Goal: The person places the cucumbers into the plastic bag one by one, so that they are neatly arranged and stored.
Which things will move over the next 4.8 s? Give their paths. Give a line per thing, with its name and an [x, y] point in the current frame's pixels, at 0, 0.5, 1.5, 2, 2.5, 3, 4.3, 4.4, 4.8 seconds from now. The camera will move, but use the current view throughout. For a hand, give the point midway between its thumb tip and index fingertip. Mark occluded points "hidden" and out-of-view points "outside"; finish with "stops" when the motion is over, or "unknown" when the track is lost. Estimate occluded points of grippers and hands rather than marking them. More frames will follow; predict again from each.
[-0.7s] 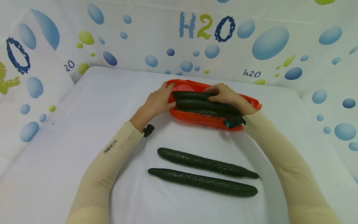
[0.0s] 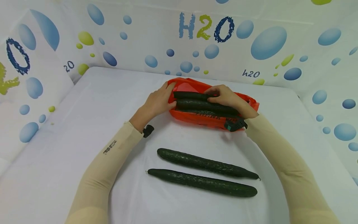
dark green cucumber: [207, 165] [207, 165] [207, 165] [207, 165] [207, 165] [207, 164] [209, 143] [207, 139] [205, 126]
right hand: [202, 97] [202, 99] [199, 120] [198, 139] [197, 163] [198, 163] [202, 144] [202, 140] [202, 127]

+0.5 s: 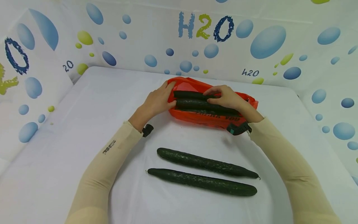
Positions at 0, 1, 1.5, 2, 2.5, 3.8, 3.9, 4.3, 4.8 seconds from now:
dark green cucumber: [207, 164] [207, 164] [207, 164] [207, 164] [207, 163] [209, 142] [207, 139] [205, 126] [205, 116]
right hand: [202, 98] [198, 120] [198, 138] [197, 162] [198, 162] [202, 143] [202, 140] [201, 126] [202, 117]

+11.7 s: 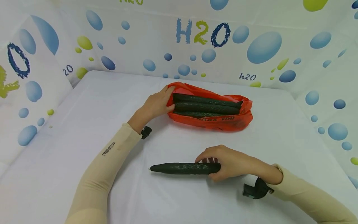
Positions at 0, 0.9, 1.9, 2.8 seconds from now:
dark green cucumber: [201, 169] [202, 112] [199, 108] [205, 105]
left hand: [171, 97] [172, 94] [162, 101] [162, 101]
right hand: [198, 170] [205, 113] [193, 109] [201, 107]

